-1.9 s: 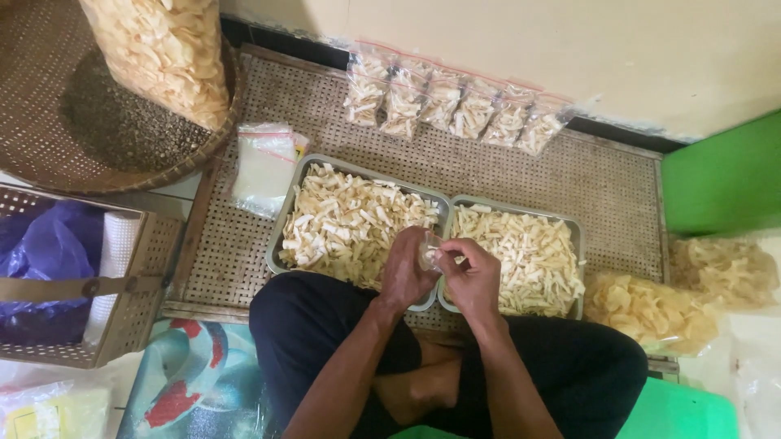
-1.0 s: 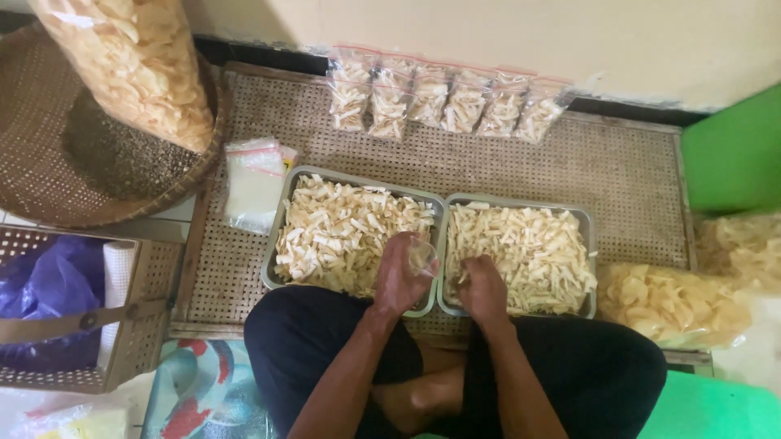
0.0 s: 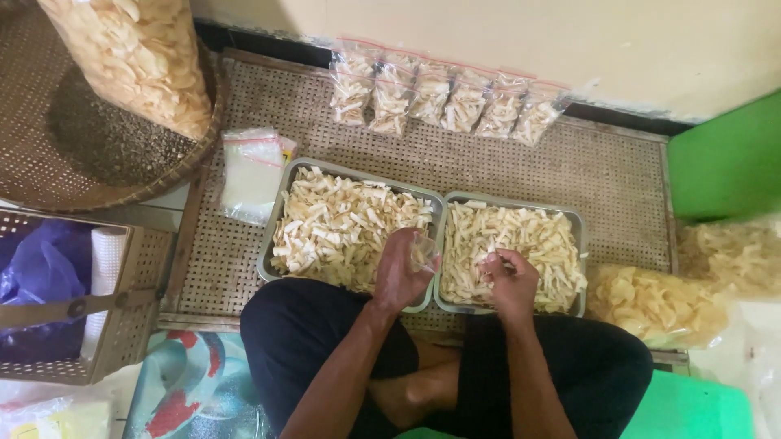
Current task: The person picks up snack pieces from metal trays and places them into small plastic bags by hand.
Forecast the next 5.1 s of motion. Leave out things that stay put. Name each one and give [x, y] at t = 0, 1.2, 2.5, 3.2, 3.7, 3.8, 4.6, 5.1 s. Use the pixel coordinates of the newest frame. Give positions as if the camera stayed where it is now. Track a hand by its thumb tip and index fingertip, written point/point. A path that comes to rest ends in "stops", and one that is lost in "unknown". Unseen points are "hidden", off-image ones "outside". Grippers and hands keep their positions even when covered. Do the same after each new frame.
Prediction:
small clear zip bag: [423, 254] [421, 254] [439, 218] [405, 192] [414, 202] [419, 206] [429, 216] [428, 215]
pale snack sticks: [489, 260] [427, 254] hidden hidden hidden hidden hidden hidden
pale snack sticks: hidden hidden hidden hidden [489, 246] [496, 249] [436, 215] [437, 217]
left hand: [439, 258]/[422, 234] [439, 265]/[425, 234] [458, 237]/[442, 194] [432, 202]/[411, 179] [439, 213]/[417, 185] [441, 217]/[420, 190] [451, 233]/[431, 195] [452, 232]/[433, 193]
right hand: [491, 257]/[492, 253] [432, 253]/[429, 252] [455, 217]/[452, 210] [469, 238]/[472, 217] [487, 247]/[491, 245] [495, 249]/[498, 249] [448, 212]/[448, 208] [451, 209]/[453, 207]

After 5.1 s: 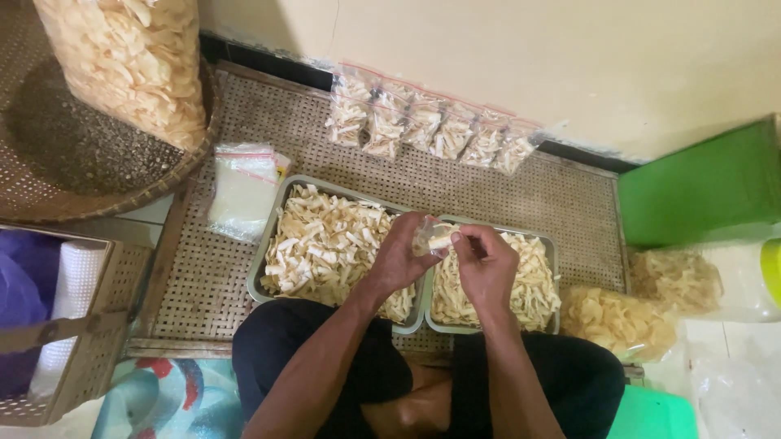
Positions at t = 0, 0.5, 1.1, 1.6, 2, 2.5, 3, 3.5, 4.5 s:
small clear zip bag: [431, 238] [431, 237] [429, 238] [438, 246] [434, 246] [411, 235] [409, 233] [425, 242] [430, 253]
pale snack sticks: hidden hidden hidden hidden hidden hidden hidden [471, 278] [438, 254]
left hand: [452, 255]/[433, 217] [449, 254]/[432, 217] [448, 255]/[434, 217] [457, 269]/[440, 217] [455, 260]/[434, 221] [432, 243]/[414, 223] [430, 241]/[413, 227] [440, 252]/[428, 231] [444, 263]/[434, 240]
right hand: [456, 233]/[458, 231] [455, 233]/[457, 231] [445, 238]/[446, 226] [449, 245]/[450, 240] [448, 248]/[450, 246] [455, 301]/[463, 288] [444, 296]/[450, 292] [463, 281]/[464, 284] [435, 267]/[432, 259]

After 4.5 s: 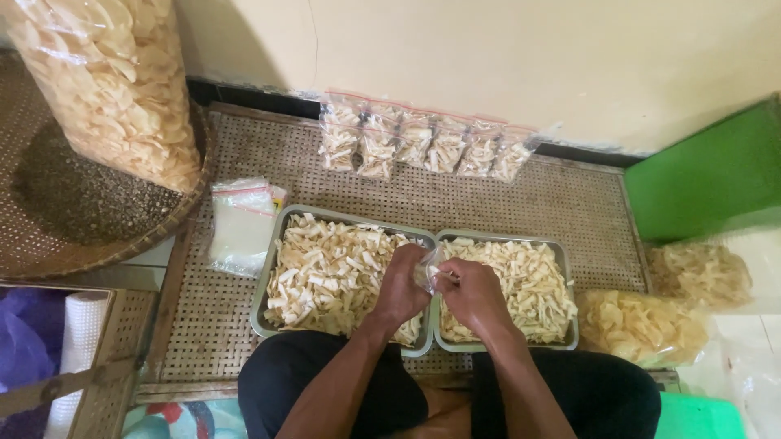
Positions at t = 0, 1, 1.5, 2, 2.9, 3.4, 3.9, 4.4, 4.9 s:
small clear zip bag: [428, 271] [428, 275] [436, 271] [424, 268] [435, 291] [458, 295] [459, 293] [458, 294] [441, 302]
pale snack sticks: hidden hidden hidden hidden [494, 285] [472, 296] hidden hidden hidden
left hand: [445, 279]/[432, 257] [449, 270]/[437, 258] [453, 287]/[438, 256] [447, 289]/[424, 253] [449, 307]/[423, 268] [467, 301]/[451, 286] [469, 302]/[449, 287] [457, 302]/[429, 269] [413, 282]/[418, 276]
right hand: [434, 286]/[430, 278] [435, 265]/[437, 263] [447, 262]/[445, 246] [470, 263]/[473, 253] [491, 297]/[500, 282] [478, 301]/[477, 295] [487, 307]/[484, 298] [481, 306]/[483, 311] [467, 312]/[467, 316]

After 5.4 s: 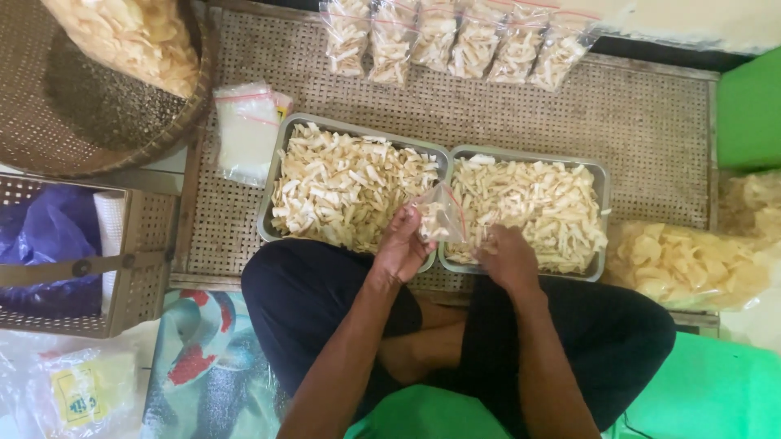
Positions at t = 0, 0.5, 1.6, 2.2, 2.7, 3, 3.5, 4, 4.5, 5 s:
left hand: [414, 213]/[415, 212] [414, 208]/[414, 209] [415, 213]/[414, 211] [422, 213]/[422, 207] [422, 215]/[423, 208] [423, 215]/[423, 211] [422, 216]/[422, 211] [421, 218]/[420, 212] [421, 215]/[420, 210] [429, 211]/[433, 202]
right hand: [475, 249]/[491, 231] [468, 252]/[481, 245] [472, 244]/[476, 243] [472, 228]/[470, 221] [484, 219]/[480, 215] [461, 260]/[472, 243] [457, 257]/[466, 250] [480, 246]/[482, 243] [472, 235]/[471, 230] [460, 227]/[468, 192]

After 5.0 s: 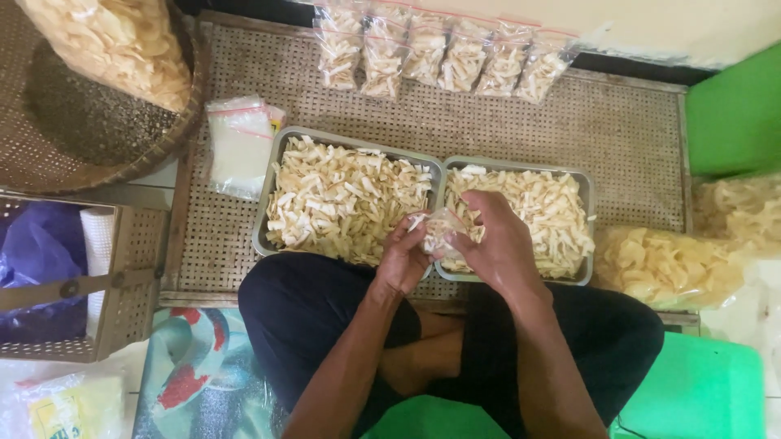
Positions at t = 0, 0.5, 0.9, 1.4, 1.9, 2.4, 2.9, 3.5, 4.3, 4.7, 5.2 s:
small clear zip bag: [442, 233] [446, 194] [431, 210] [413, 209] [420, 228] [444, 237] [470, 237] [464, 231] [456, 215] [457, 210] [454, 209]
pale snack sticks: hidden hidden hidden hidden hidden [512, 239] [485, 231] hidden hidden hidden hidden
left hand: [424, 220]/[427, 211] [449, 222]/[418, 157] [453, 226]/[429, 181] [445, 222]/[413, 194] [455, 237]/[419, 216] [471, 251]/[443, 225] [487, 255]/[476, 224] [484, 243]/[469, 221] [428, 188]/[448, 193] [428, 206]/[434, 189] [424, 206]/[426, 202]
right hand: [457, 235]/[464, 201] [465, 184]/[458, 180] [446, 195]/[443, 196] [478, 220]/[481, 202] [482, 237]/[479, 232] [515, 230]/[521, 224] [486, 236]/[487, 233] [476, 244]/[475, 243] [498, 221]/[495, 214] [474, 226]/[480, 209] [479, 224]/[480, 224]

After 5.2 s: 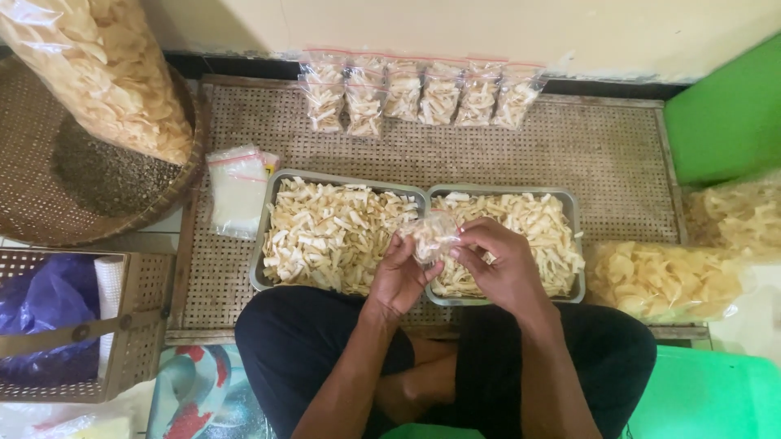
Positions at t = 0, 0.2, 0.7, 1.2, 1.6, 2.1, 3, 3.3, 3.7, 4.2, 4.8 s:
small clear zip bag: [432, 237] [421, 240] [422, 241] [403, 239] [404, 249] [409, 251] [441, 264] [449, 267] [461, 267] [464, 236] [436, 239]
left hand: [408, 235]/[410, 230] [386, 218]/[418, 217] [411, 230]/[411, 219] [385, 232]/[388, 224] [383, 236]/[388, 228] [391, 240]/[396, 231] [426, 244]/[425, 240] [429, 252]/[433, 239] [431, 254]/[442, 239] [432, 241]/[439, 228] [408, 233]/[407, 240]
right hand: [451, 250]/[451, 250] [444, 258]/[440, 261] [441, 245]/[448, 232] [460, 234]/[462, 231] [438, 267]/[445, 261] [472, 259]/[481, 254] [461, 270]/[457, 266] [474, 251]/[468, 248] [488, 241]/[492, 233] [481, 251]/[485, 220] [467, 258]/[450, 250]

